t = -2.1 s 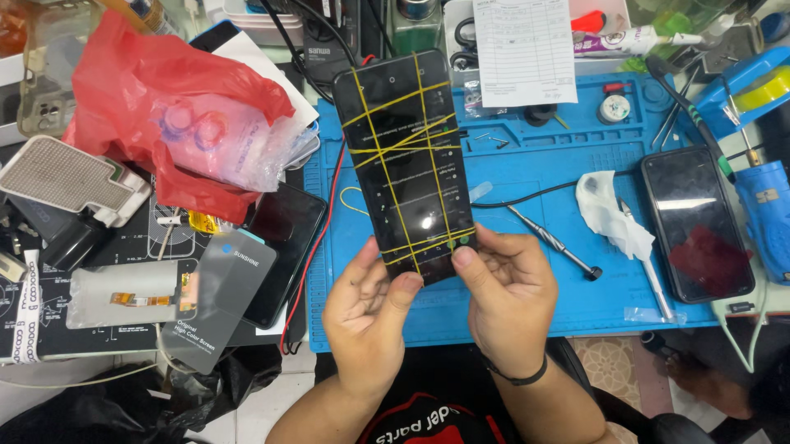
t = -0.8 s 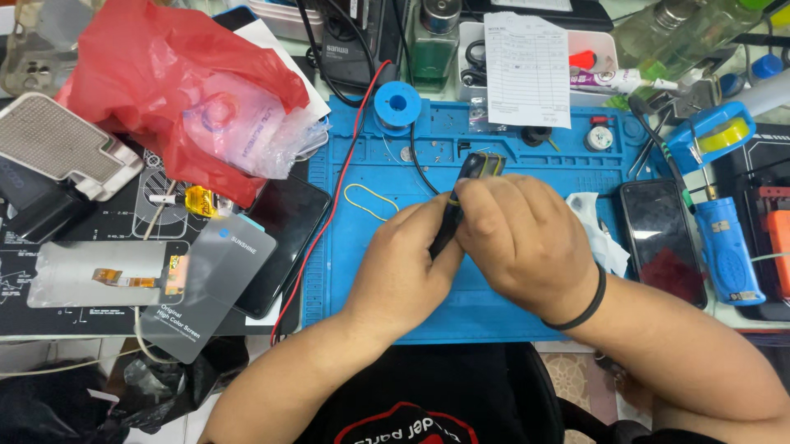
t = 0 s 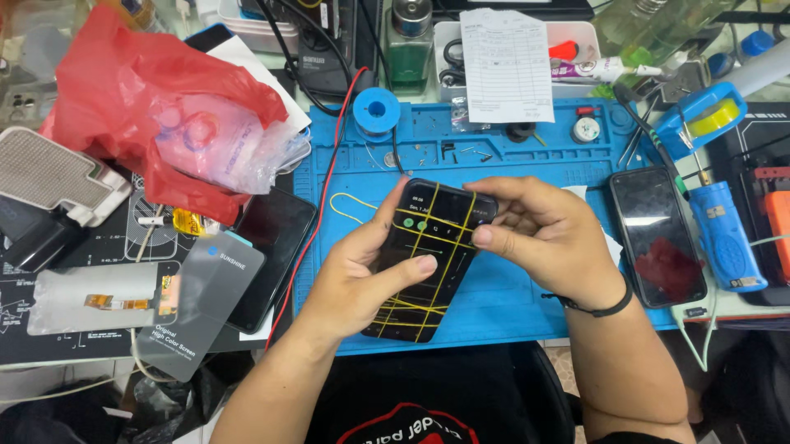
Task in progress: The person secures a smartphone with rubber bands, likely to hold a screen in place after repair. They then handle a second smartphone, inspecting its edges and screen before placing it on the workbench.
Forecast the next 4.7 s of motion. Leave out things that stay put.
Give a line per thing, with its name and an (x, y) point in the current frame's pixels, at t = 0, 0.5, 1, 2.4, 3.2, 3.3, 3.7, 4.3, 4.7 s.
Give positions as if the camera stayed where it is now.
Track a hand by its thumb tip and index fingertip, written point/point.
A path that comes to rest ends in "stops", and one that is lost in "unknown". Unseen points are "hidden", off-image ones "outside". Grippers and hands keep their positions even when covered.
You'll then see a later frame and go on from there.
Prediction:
black smartphone wrapped in yellow rubber bands: (427, 259) (425, 260) (422, 237) (422, 221) (415, 216) (412, 216) (353, 202) (395, 212) (393, 209)
left hand: (428, 267)/(414, 183) (428, 262)/(401, 184) (413, 254)/(359, 176) (400, 270)/(409, 228) (407, 296)/(400, 212) (405, 294)/(393, 214) (358, 278)/(351, 194) (384, 294)/(376, 209) (388, 291)/(371, 207)
right hand: (480, 230)/(471, 187) (480, 202)/(468, 190) (453, 257)/(447, 220) (471, 268)/(469, 209) (442, 268)/(436, 245) (437, 269)/(429, 244) (439, 258)/(431, 233) (433, 279)/(423, 258) (432, 272)/(424, 254)

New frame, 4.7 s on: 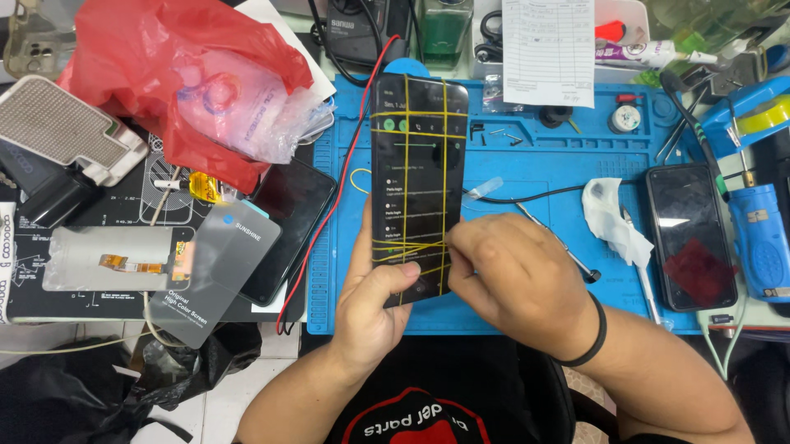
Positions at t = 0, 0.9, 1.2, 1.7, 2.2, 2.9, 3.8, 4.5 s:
black smartphone wrapped in yellow rubber bands: (417, 189) (419, 195) (421, 195) (433, 192) (437, 193) (469, 217) (471, 223) (462, 240)
left hand: (406, 273)/(392, 185) (423, 276)/(401, 190) (421, 277)/(401, 193) (429, 284)/(412, 196) (426, 284)/(416, 198) (439, 283)/(443, 216) (430, 294)/(440, 209) (412, 246)/(433, 245)
right hand: (453, 257)/(449, 237) (456, 255)/(455, 228) (453, 262)/(463, 245) (444, 262)/(446, 241) (459, 290)/(441, 280) (445, 272)/(452, 267) (534, 190)/(541, 193) (507, 238)/(497, 227)

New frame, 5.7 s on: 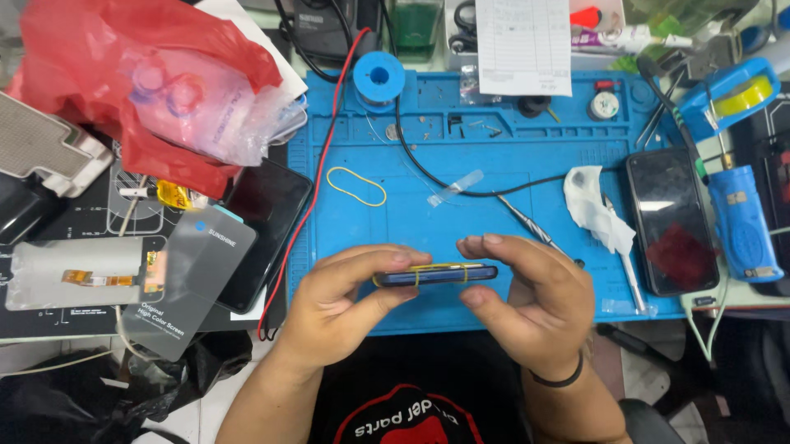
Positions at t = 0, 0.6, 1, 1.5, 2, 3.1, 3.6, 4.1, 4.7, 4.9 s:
black smartphone wrapped in yellow rubber bands: (434, 274) (429, 268) (370, 212) (362, 209) (445, 252) (433, 253) (388, 186) (398, 194) (404, 202) (404, 214)
left hand: (405, 295)/(409, 259) (409, 295)/(408, 241) (371, 239)/(357, 194) (319, 234)/(329, 192) (419, 279)/(426, 249) (411, 273)/(413, 217) (336, 193)/(351, 148) (338, 208)/(341, 147) (307, 217)/(339, 162) (309, 237)/(359, 170)
right hand: (464, 292)/(488, 245) (458, 274)/(480, 240) (428, 276)/(442, 245) (433, 265)/(439, 242) (452, 288)/(489, 216) (452, 254)/(456, 217) (421, 285)/(430, 203) (429, 305)/(433, 221) (434, 311)/(437, 232) (427, 310)/(437, 234)

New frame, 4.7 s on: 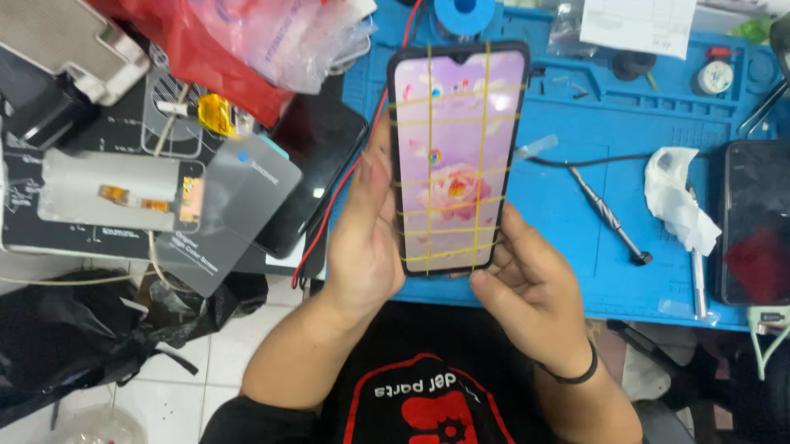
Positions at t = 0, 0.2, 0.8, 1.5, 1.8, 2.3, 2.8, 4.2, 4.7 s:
black smartphone wrapped in yellow rubber bands: (454, 160) (456, 171) (442, 170) (451, 169) (464, 170) (506, 171) outside outside outside
left hand: (365, 159)/(401, 103) (369, 181)/(424, 114) (338, 162)/(400, 110) (337, 161)/(424, 120) (333, 194)/(414, 122) (460, 291)/(447, 171) (473, 276)/(475, 218) unknown
right hand: (475, 280)/(492, 197) (467, 278)/(492, 199) (477, 265)/(486, 201) (488, 282)/(501, 207) (483, 308)/(508, 212) (495, 255)/(555, 172) outside outside outside

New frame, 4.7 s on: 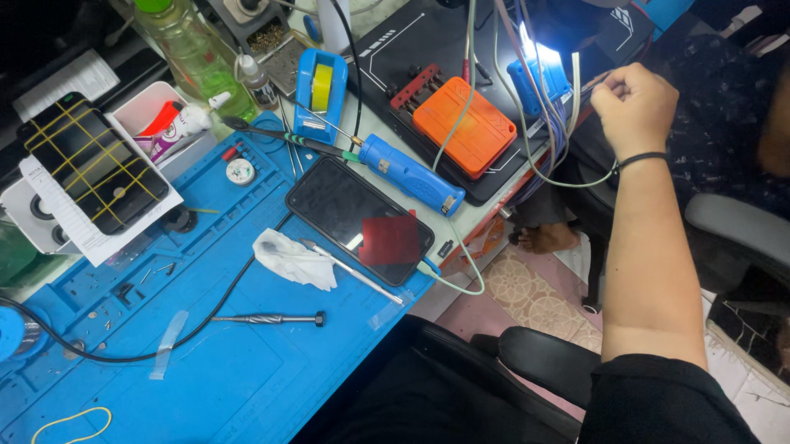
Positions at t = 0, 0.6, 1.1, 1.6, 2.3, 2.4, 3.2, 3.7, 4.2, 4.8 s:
lavender smartphone with stickers: hidden hidden (677, 115) (257, 415) (213, 437) (217, 438) (229, 438) outside outside outside
right hand: (602, 94)/(605, 91) (558, 65)/(595, 46) (670, 140)/(679, 128) (322, 436)/(308, 391) (221, 222)/(186, 166) (220, 218)/(187, 154) (220, 221)/(190, 158) (173, 264)/(156, 205) outside/(205, 397) (272, 374)/(251, 341)

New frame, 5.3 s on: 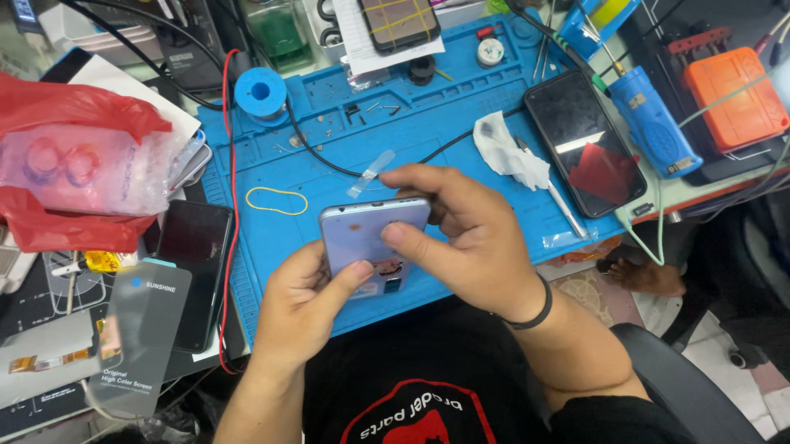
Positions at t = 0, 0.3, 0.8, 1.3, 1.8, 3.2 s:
lavender smartphone with stickers: (374, 244) (373, 235) (381, 233) (386, 247) (384, 254) (371, 271)
left hand: (361, 268)/(366, 241) (365, 261)/(369, 230) (378, 261)/(379, 226) (387, 278)/(378, 254) (387, 286)/(375, 256) (380, 292)/(368, 265)
right hand: (391, 234)/(389, 178) (412, 215)/(432, 175) (415, 211)/(432, 187) (421, 222)/(441, 206) (418, 232)/(436, 218) (646, 123)/(652, 107)

